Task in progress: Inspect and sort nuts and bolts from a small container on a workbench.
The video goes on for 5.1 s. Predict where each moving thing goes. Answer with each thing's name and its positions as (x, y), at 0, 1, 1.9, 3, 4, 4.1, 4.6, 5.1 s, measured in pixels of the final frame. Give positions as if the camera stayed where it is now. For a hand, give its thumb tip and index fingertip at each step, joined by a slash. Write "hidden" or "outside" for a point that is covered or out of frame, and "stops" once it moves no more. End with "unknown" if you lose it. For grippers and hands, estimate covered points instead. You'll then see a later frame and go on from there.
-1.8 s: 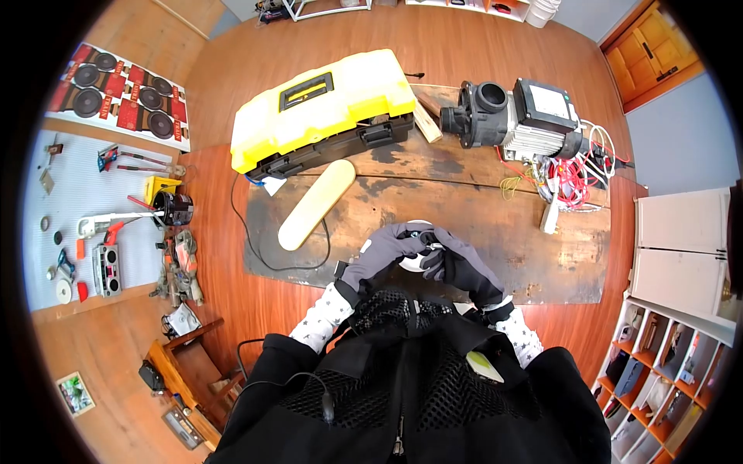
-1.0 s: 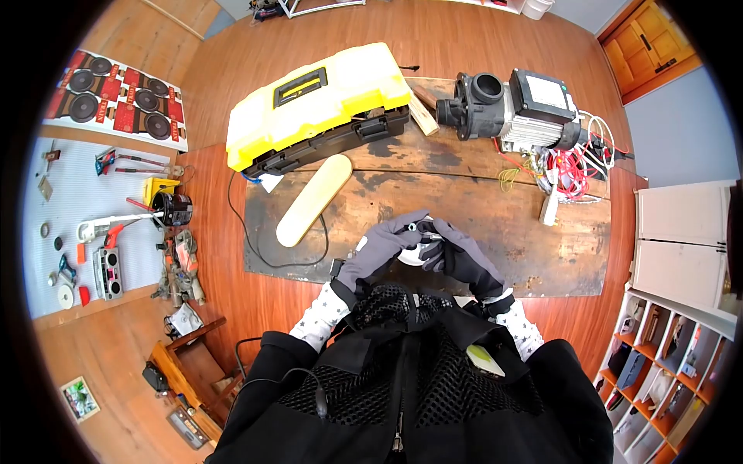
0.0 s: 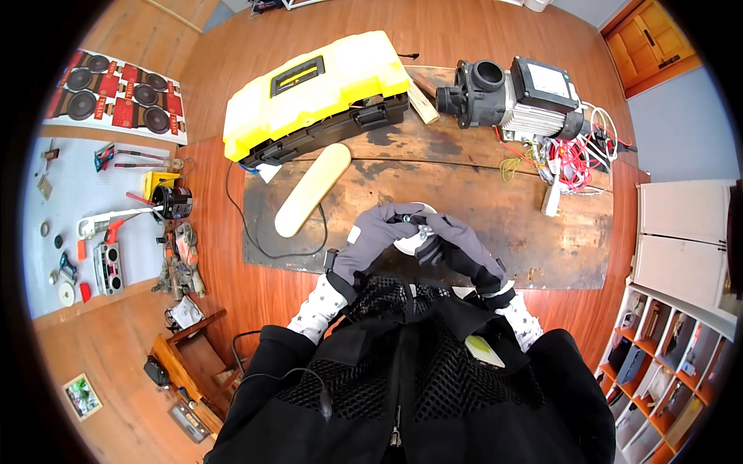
small silver bolt: (418, 226) hidden hidden (421, 214) (424, 205) (423, 204) (420, 204) hidden
left hand: (414, 224)/(421, 207) (415, 228)/(412, 221) (411, 247)/(415, 239) (424, 224)/(429, 206) (430, 213)/(429, 182) stops
right hand: (433, 214)/(419, 223) (422, 206)/(410, 215) (418, 239)/(408, 224) (437, 197)/(418, 221) (442, 188)/(418, 212) (440, 188)/(419, 210) (437, 189)/(418, 211) (434, 194)/(423, 214)

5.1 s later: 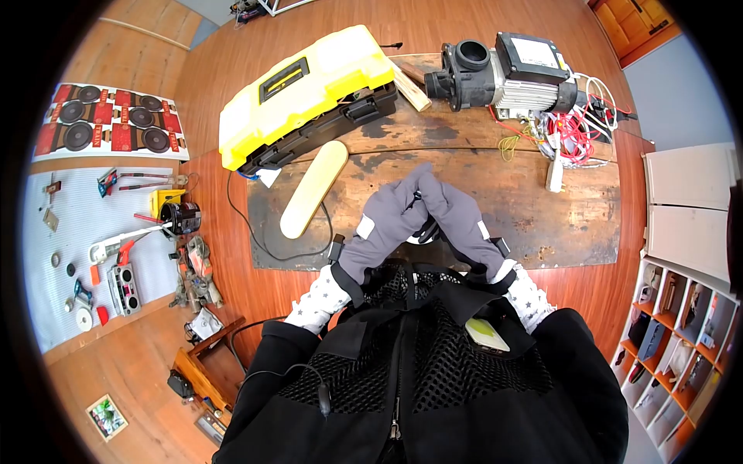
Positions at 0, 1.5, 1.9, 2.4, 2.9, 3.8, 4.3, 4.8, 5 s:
small silver bolt: hidden hidden (413, 214) (424, 203) (425, 197) hidden hidden (437, 191) (423, 201)
small silver hex nut: hidden hidden hidden (418, 203) (420, 197) hidden hidden (433, 191) hidden
left hand: (427, 202)/(425, 165) (421, 214)/(427, 201) (425, 224)/(423, 210) (430, 217)/(431, 197) (425, 205)/(425, 178) (416, 186)/(406, 207) (428, 201)/(424, 196) (386, 179)/(401, 206) (404, 186)/(421, 220)
right hand: (428, 179)/(421, 201) (422, 209)/(419, 209) (423, 221)/(417, 205) (432, 182)/(417, 212) (437, 175)/(425, 214) (420, 190)/(414, 191) (427, 176)/(427, 217) (448, 169)/(436, 208) (437, 176)/(435, 190)

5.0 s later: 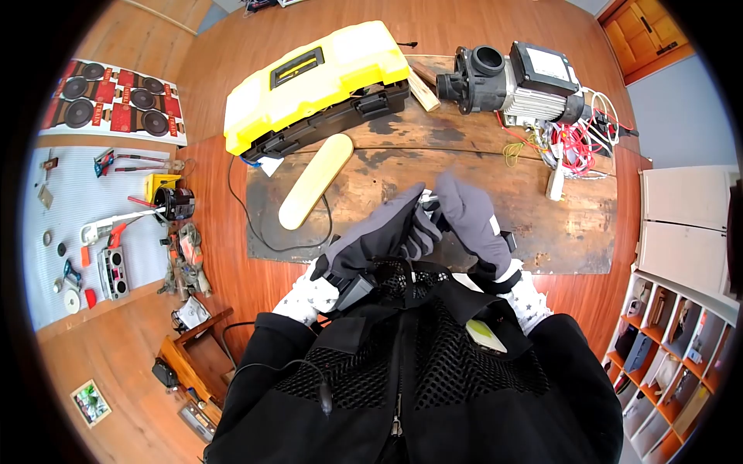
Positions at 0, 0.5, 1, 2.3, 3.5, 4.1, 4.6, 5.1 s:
left hand: (413, 183)/(427, 217) (426, 194)/(432, 213) (433, 200)/(420, 204) (421, 186)/(433, 210) (421, 218)/(445, 208) (406, 194)/(414, 212) (421, 195)/(428, 213) (432, 201)/(425, 201)
right hand: (449, 175)/(443, 188) (432, 192)/(427, 188) (431, 180)/(434, 214) (431, 191)/(426, 186) (439, 173)/(432, 222) (439, 177)/(434, 212) (422, 197)/(426, 198) (439, 180)/(433, 219)

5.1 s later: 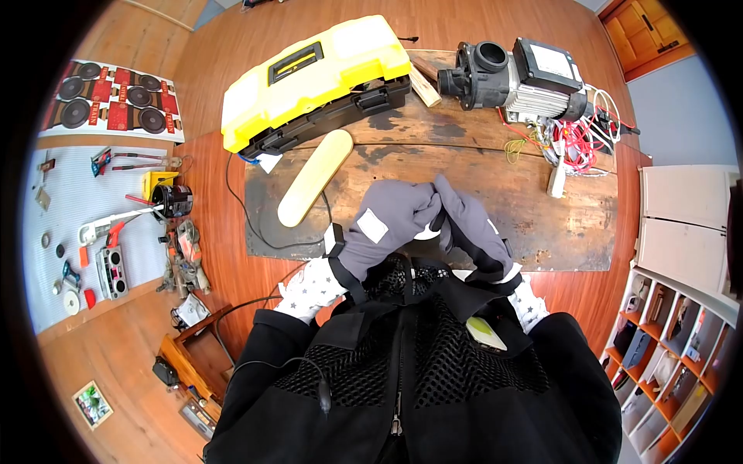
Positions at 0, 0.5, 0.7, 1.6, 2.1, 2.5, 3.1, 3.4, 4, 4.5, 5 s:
left hand: (434, 200)/(428, 199) (420, 191)/(419, 215) (416, 182)/(420, 210) (413, 186)/(418, 211) (424, 200)/(421, 223) (421, 195)/(418, 218) (420, 192)/(415, 215) (425, 196)/(416, 216) (438, 213)/(433, 212) (437, 202)/(430, 208) (435, 199)/(428, 212)
right hand: (442, 178)/(435, 217) (446, 175)/(444, 216) (444, 177)/(442, 219) (439, 186)/(440, 225) (439, 190)/(441, 224) (438, 190)/(439, 224) (438, 186)/(439, 224) (437, 186)/(439, 222) (439, 190)/(437, 227) (438, 191)/(436, 226) (435, 198)/(433, 228)

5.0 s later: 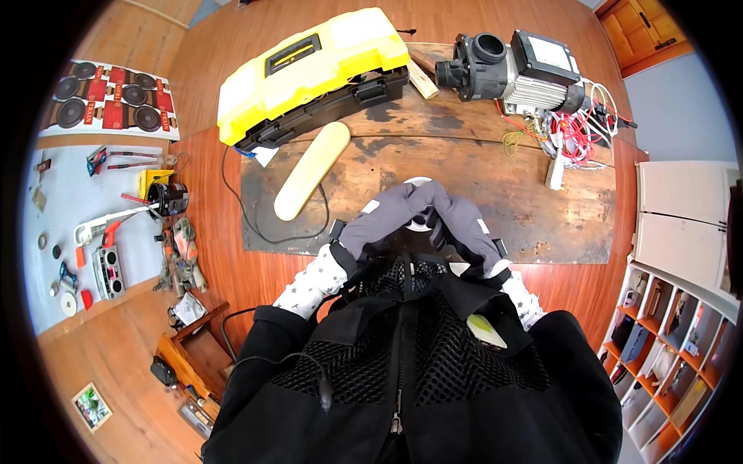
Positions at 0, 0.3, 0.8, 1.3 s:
left hand: (434, 189)/(427, 203) (432, 194)/(427, 197) (431, 205)/(424, 207) (439, 212)/(423, 207)

